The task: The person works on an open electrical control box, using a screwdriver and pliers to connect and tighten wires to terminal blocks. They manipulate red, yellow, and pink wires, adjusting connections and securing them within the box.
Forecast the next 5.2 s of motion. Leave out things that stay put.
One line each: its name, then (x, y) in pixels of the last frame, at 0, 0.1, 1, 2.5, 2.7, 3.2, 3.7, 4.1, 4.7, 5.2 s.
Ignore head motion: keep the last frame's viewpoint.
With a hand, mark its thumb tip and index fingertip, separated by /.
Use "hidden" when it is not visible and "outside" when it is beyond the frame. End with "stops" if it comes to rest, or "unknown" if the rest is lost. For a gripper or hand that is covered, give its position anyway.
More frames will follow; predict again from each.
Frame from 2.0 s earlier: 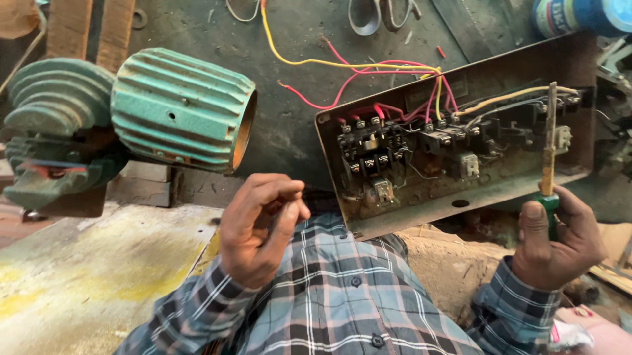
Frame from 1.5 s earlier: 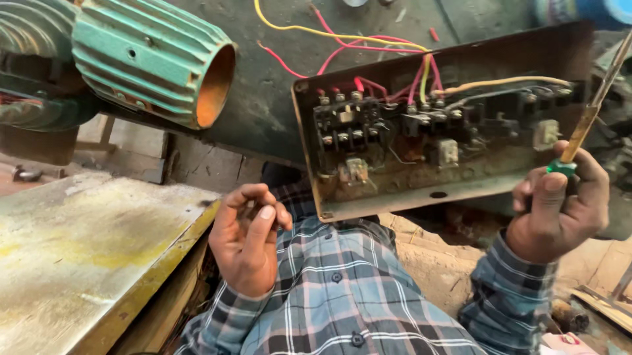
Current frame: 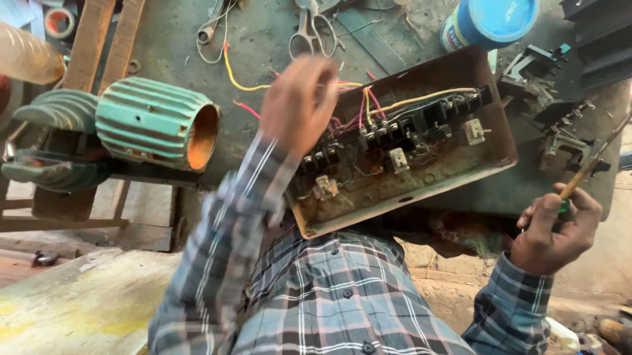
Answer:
green-handled screwdriver: (571, 187) (581, 188) (554, 211) (327, 186) (348, 180) (339, 181) (373, 186) (355, 191) (375, 185) (381, 184)
short grey wire: (359, 28) (359, 28) hidden (279, 187) (292, 179) (296, 187) (302, 165) (298, 171) (307, 169) (313, 167)
left hand: (333, 85)/(327, 75) (373, 33)/(363, 23) unknown
right hand: (551, 195)/(555, 195) (563, 195)/(565, 195) (576, 188)/(563, 194) (293, 185)/(299, 181) (310, 176)/(315, 175) (305, 187)/(310, 183) (330, 187)/(340, 184) (316, 194)/(326, 190) (340, 184)/(344, 179) (349, 182)/(348, 180)

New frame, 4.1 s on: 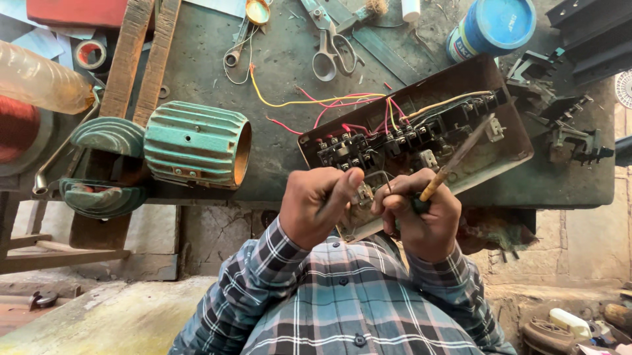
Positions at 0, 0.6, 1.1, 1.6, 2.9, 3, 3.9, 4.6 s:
green-handled screwdriver: (432, 187) (448, 181) (451, 180) (473, 177) (408, 151) (402, 151) (427, 144) (425, 146)
short grey wire: (373, 175) (383, 172) (390, 169) (392, 169) (346, 155) (341, 158) (303, 108) hidden
left hand: (359, 177)/(346, 196) (352, 194)/(338, 197) (338, 193)/(349, 165) (363, 214)/(354, 153) (323, 209)/(343, 193) (320, 221)/(334, 202) (294, 117)/(292, 114) (339, 104)/(333, 109)
right hand: (394, 194)/(399, 190) (416, 183)/(413, 179) (422, 181)/(415, 180) (447, 175)/(436, 171) (385, 152)/(379, 157) (379, 153)/(372, 160) (408, 145)/(398, 145) (407, 150)/(397, 149)

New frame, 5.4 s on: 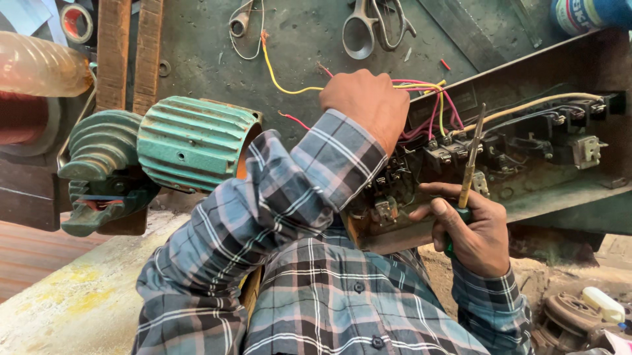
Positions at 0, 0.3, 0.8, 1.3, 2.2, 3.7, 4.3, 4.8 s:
green-handled screwdriver: (464, 196) (465, 197) (472, 200) (472, 200) (469, 205) (464, 211) (465, 210) (460, 212)
short grey wire: hidden hidden hidden (354, 163) (332, 177) (336, 166) (326, 191) (331, 193)
left hand: (376, 119)/(378, 118) (380, 116)/(380, 113) (380, 109)/(374, 115) (333, 190)/(349, 167) (323, 208)/(338, 191) (338, 144)/(338, 142) (325, 164)/(335, 157) (319, 172)/(332, 155)
right hand: (438, 200)/(427, 186) (440, 201)/(428, 187) (445, 202)/(434, 189) (445, 204)/(434, 190) (442, 208)/(431, 193) (437, 214)/(426, 198) (437, 215)/(427, 197) (431, 216)/(423, 197)

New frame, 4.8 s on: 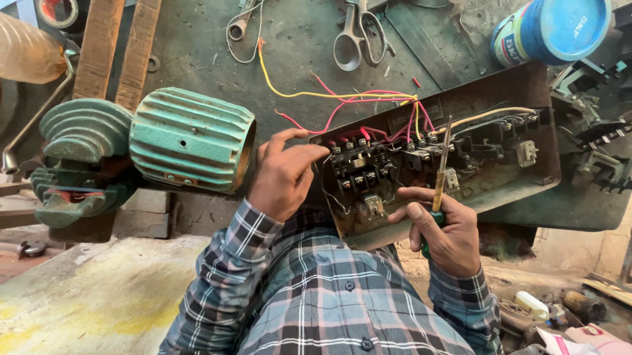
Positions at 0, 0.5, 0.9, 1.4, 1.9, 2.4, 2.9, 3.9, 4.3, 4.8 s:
green-handled screwdriver: (437, 200) (435, 201) (434, 203) (433, 204) (433, 206) (431, 216) (428, 220) (425, 223) (440, 233) (413, 245)
short grey wire: (323, 185) (328, 195) (323, 188) (333, 186) (337, 186) (337, 184) (338, 184) (338, 171) (332, 174) (331, 173)
left hand: (311, 166)/(325, 149) (324, 204)/(330, 188) (318, 184)/(315, 176) (325, 184)/(325, 173) (322, 189)/(333, 174) (330, 191)/(335, 181) (334, 191)/(334, 183) (338, 185)/(339, 160) (337, 187)/(336, 162) (334, 189)/(335, 163)
right hand: (414, 204)/(404, 190) (412, 205)/(403, 190) (410, 208)/(401, 192) (408, 207)/(400, 192) (409, 211)/(400, 194) (407, 220)/(398, 204) (403, 227)/(394, 210) (402, 254)/(407, 203) (440, 253)/(464, 243) (445, 277)/(474, 278)

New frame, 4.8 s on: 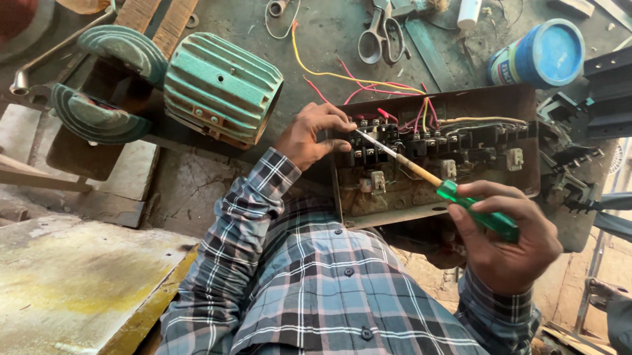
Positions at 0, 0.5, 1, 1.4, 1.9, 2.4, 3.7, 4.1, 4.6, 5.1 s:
green-handled screwdriver: (431, 177) (408, 159) (404, 148) (381, 151) (378, 157) (381, 158) (385, 139) (372, 142) (362, 149) (373, 147)
right hand: (459, 204)/(485, 201) (432, 174)/(482, 157) (425, 149)/(481, 134) (400, 160)/(424, 129) (415, 175)/(416, 154) (412, 189)/(418, 177) (386, 154)/(401, 119) (386, 146)/(392, 124) (426, 164)/(424, 166) (429, 121)/(413, 152)

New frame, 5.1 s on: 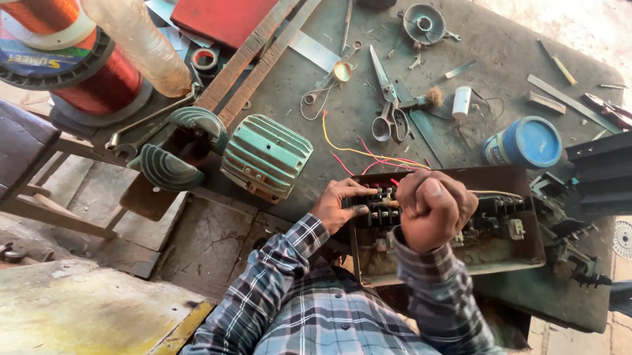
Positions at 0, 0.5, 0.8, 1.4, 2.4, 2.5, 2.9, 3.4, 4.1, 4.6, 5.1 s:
green-handled screwdriver: (392, 203) (363, 209) (379, 190) hidden (391, 192) (396, 191) (476, 271) (523, 306) (520, 280) (495, 275) (487, 280)
right hand: (432, 187)/(422, 209) (384, 220)/(390, 214) (412, 205)/(416, 207) (422, 181)/(418, 201) (416, 180)/(422, 192) (424, 176)/(427, 180) (516, 304)/(524, 324) (598, 348)/outside (582, 305)/(575, 318) (546, 296)/(545, 309) (549, 303)/(536, 319)

